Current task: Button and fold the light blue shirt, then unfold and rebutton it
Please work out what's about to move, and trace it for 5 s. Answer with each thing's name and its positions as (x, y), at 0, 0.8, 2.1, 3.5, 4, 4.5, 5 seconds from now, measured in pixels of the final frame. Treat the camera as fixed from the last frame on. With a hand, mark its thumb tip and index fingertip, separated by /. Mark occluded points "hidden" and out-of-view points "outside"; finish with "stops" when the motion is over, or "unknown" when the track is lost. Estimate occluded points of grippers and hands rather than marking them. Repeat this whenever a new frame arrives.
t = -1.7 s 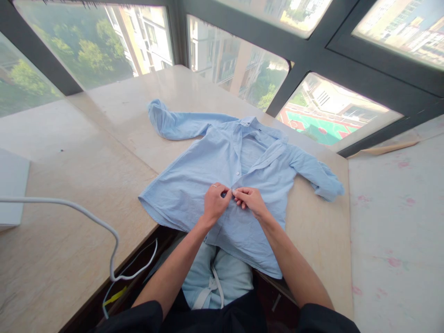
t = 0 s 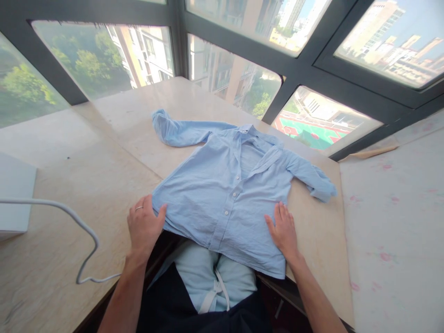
left hand: (164, 204)/(153, 195) (147, 208)/(139, 200) (236, 179)/(245, 175) (236, 181)/(238, 183) (235, 179)/(237, 178) (236, 180)/(236, 185) (235, 181)/(237, 183)
right hand: (266, 217)/(275, 204) (275, 218)/(273, 215) (242, 181)/(237, 183) (248, 185)/(245, 189) (241, 181)/(235, 182) stops

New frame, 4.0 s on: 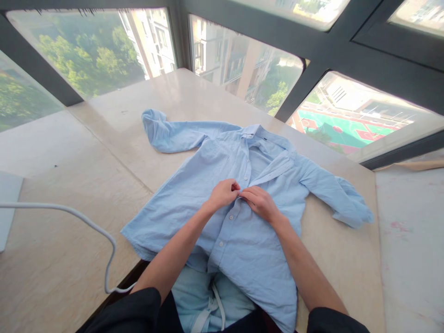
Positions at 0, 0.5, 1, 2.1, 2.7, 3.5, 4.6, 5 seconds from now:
right hand: (244, 197)/(237, 197) (244, 198)/(240, 199) (244, 197)/(238, 197) (246, 198)/(240, 198) (244, 198)/(240, 198) (245, 197)/(242, 193) (249, 194)/(247, 194) (241, 196)/(240, 199)

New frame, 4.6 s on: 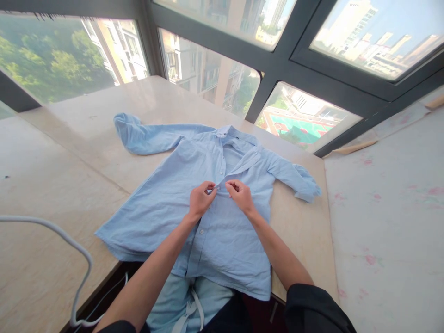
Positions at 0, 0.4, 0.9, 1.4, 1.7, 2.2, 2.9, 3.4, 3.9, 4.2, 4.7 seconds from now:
left hand: (215, 189)/(215, 187) (215, 189)/(215, 186) (214, 187)/(215, 185) (215, 187)/(216, 190) (214, 188)/(216, 183) (216, 204)/(211, 189) (190, 215)/(183, 199) (189, 213)/(182, 198) (189, 214)/(182, 199) stops
right hand: (225, 185)/(223, 186) (219, 189)/(217, 191) (218, 189)/(218, 190) (217, 189)/(218, 192) (219, 192)/(220, 195) (239, 213)/(243, 200) (239, 216)/(245, 202) (239, 217)/(245, 203) (237, 253)/(236, 237) (242, 253)/(234, 251) (242, 256)/(237, 261)

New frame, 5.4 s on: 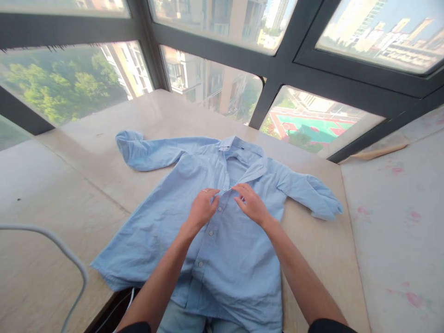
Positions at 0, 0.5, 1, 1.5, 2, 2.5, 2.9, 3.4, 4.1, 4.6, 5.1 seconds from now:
left hand: (218, 197)/(222, 192) (222, 190)/(225, 190) (223, 191)/(225, 193) (225, 189)/(225, 192) (225, 189)/(226, 190) (225, 188)/(226, 190) (225, 188)/(226, 190) (225, 189)/(227, 188) (225, 193)/(229, 186) (223, 192)/(227, 183) (223, 192)/(226, 188)
right hand: (237, 199)/(230, 191) (231, 189)/(227, 190) (232, 191)/(229, 194) (231, 192)/(229, 194) (231, 191)/(228, 194) (231, 189)/(227, 192) (230, 190)/(226, 192) (229, 190)/(225, 191) (230, 189)/(226, 191) (228, 189)/(226, 189) (230, 189)/(224, 182)

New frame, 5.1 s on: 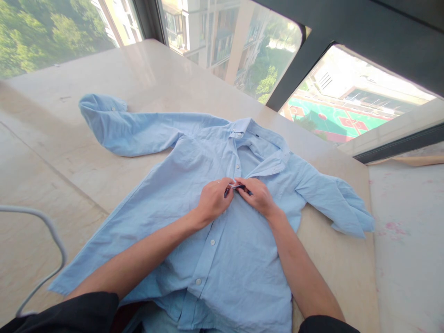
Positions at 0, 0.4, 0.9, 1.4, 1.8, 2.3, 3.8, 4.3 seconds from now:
left hand: (229, 190)/(233, 186) (229, 191)/(233, 191) (229, 191)/(232, 192) (231, 188)/(231, 189) (233, 187)/(231, 188) (232, 187)/(230, 188) (229, 187)/(236, 184) (228, 181)/(233, 166)
right hand: (239, 188)/(233, 180) (241, 188)/(234, 181) (241, 188)/(234, 180) (245, 183)/(244, 186) (236, 191)/(235, 193) (232, 189)/(234, 193) (240, 184)/(243, 190) (255, 174)/(260, 165)

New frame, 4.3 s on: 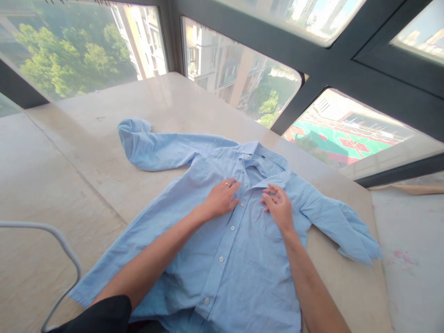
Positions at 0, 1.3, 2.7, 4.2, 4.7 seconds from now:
light blue button-up shirt: (227, 239) (232, 226) stops
left hand: (238, 198)/(242, 184) (246, 183)/(248, 185) (251, 183)/(247, 187) (252, 184)/(251, 187) (254, 183)/(252, 187)
right hand: (263, 193)/(267, 185) (254, 183)/(247, 185) (257, 186)/(252, 189) stops

